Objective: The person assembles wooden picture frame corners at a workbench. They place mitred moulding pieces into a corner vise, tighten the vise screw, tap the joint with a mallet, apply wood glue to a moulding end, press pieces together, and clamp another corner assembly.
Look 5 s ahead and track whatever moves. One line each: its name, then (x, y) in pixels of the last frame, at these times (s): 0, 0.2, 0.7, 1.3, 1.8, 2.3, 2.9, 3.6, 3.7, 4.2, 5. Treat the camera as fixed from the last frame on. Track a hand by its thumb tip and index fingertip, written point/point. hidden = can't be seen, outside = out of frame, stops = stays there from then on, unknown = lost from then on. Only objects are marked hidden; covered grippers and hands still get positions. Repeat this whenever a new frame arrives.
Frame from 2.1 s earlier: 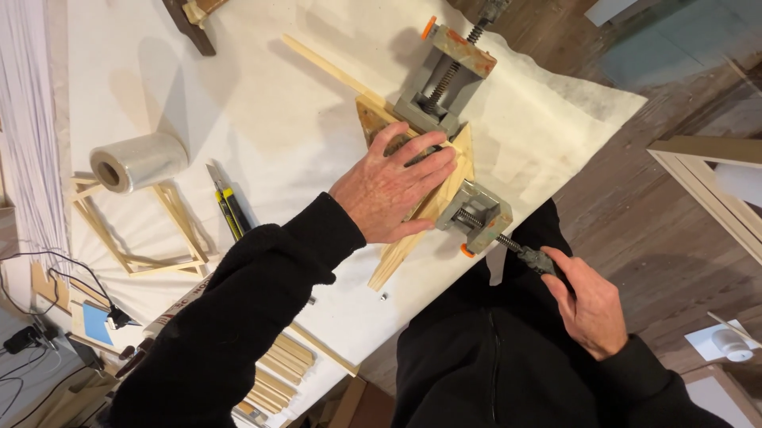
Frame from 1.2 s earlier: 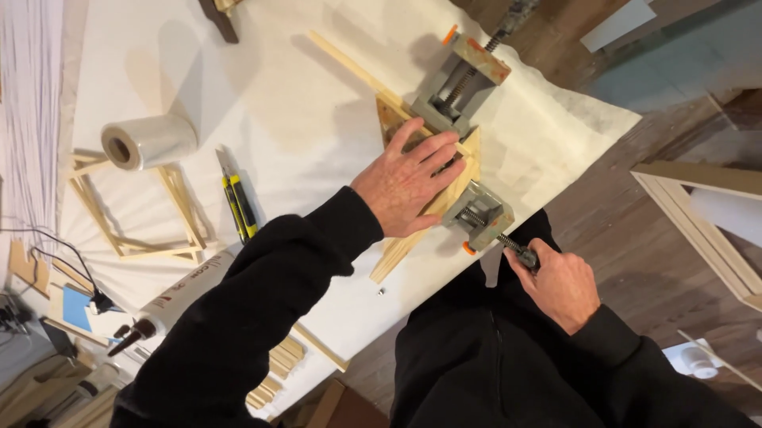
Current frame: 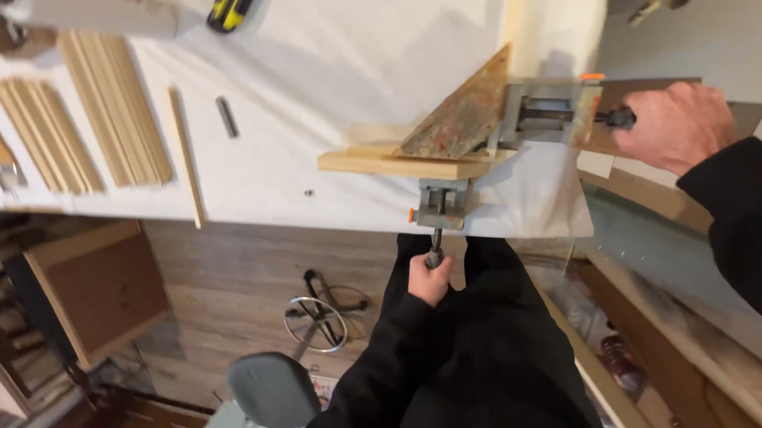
black vise screw handle: (435, 257) (437, 260) (437, 260) (433, 256) (433, 261) (453, 274) stops
black vise screw handle: (637, 119) (638, 123) (657, 122) stops
small round metal piece: (308, 193) (308, 193) (308, 193) (308, 193) (308, 193) (308, 193) (308, 193) (308, 193) (308, 193) (308, 193) (311, 261)
left hand: (454, 260)/(446, 277) (451, 252)/(445, 267) (459, 252)/(445, 273) (454, 252)/(444, 273) (454, 254)/(446, 274) (448, 265)/(439, 254) (180, 334)/(208, 259) (151, 400)/(181, 309) (138, 395)/(166, 306) (150, 396)/(202, 296) (304, 206)/(301, 202)
right hand: (624, 129)/(641, 127) (634, 135)/(654, 138) (515, 202)/(510, 164) (501, 204)/(496, 185) (485, 226)/(511, 170) (538, 252)/(548, 237) (253, 414)/(248, 335) (197, 416)/(206, 329) outside/(220, 359) (215, 331)/(216, 302) (333, 306)/(334, 295)

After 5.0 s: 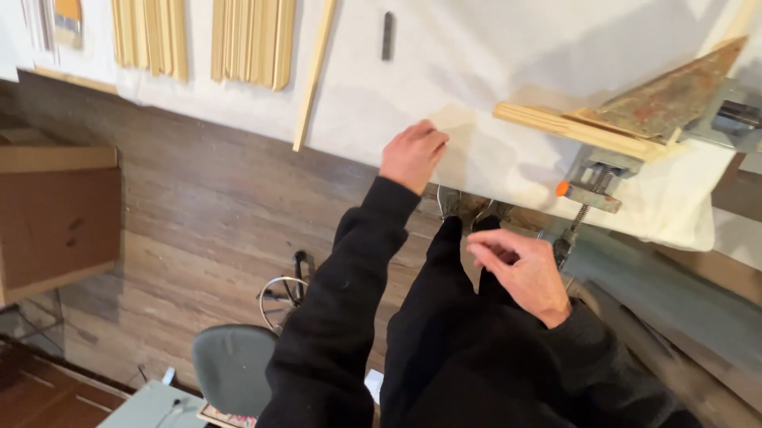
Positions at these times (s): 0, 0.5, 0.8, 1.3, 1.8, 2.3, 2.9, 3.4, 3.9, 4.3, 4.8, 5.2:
small round metal piece: (459, 200) (471, 247) (444, 276) (382, 312) (342, 370) (389, 350) (462, 331) (486, 328) (504, 326) (449, 173) (453, 167) (456, 163)
tiny metal nail: hidden hidden hidden hidden hidden hidden hidden hidden (513, 330) (562, 266) (604, 283) (669, 260)
left hand: (444, 145)/(443, 140) (460, 250)/(460, 238) (431, 286)/(432, 274) (361, 331)/(363, 316) (335, 391)/(335, 381) (387, 351)/(389, 337) (451, 338)/(453, 314) (472, 337)/(478, 311) (488, 333)/(496, 315) (446, 176)/(445, 168) (474, 181)/(479, 165) (668, 264)/(673, 253)
right hand: (475, 249)/(473, 239) (481, 255)/(478, 239) (446, 284)/(442, 278) (401, 342)/(408, 341) (250, 300)/(243, 284) (378, 379)/(364, 365) (471, 341)/(461, 325) (488, 335)/(489, 318) (511, 337)/(524, 326) (578, 266)/(563, 268) (617, 288)/(615, 281) (677, 265)/(676, 255)

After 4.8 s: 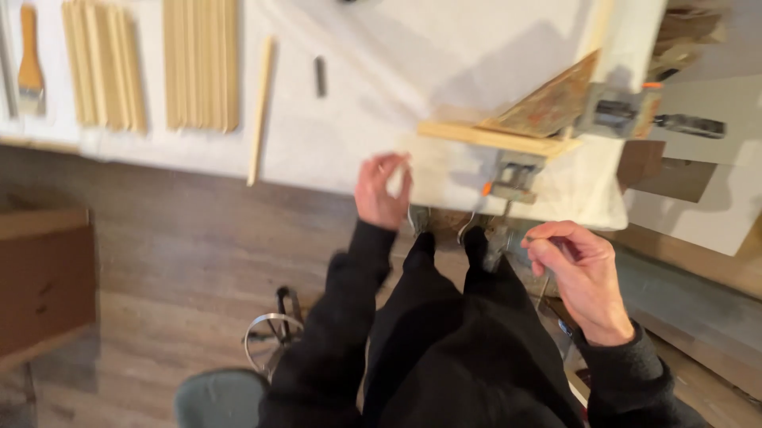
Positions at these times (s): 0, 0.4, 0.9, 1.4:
tiny metal nail: (525, 241) (575, 212) (620, 194) hidden
left hand: (406, 171)/(407, 155) (573, 215)/(574, 204) (612, 199)/(618, 189) (572, 154)/(576, 147)
right hand: (537, 244)/(534, 237) (584, 216)/(582, 206) (627, 198)/(623, 188) (723, 1)/(715, 0)

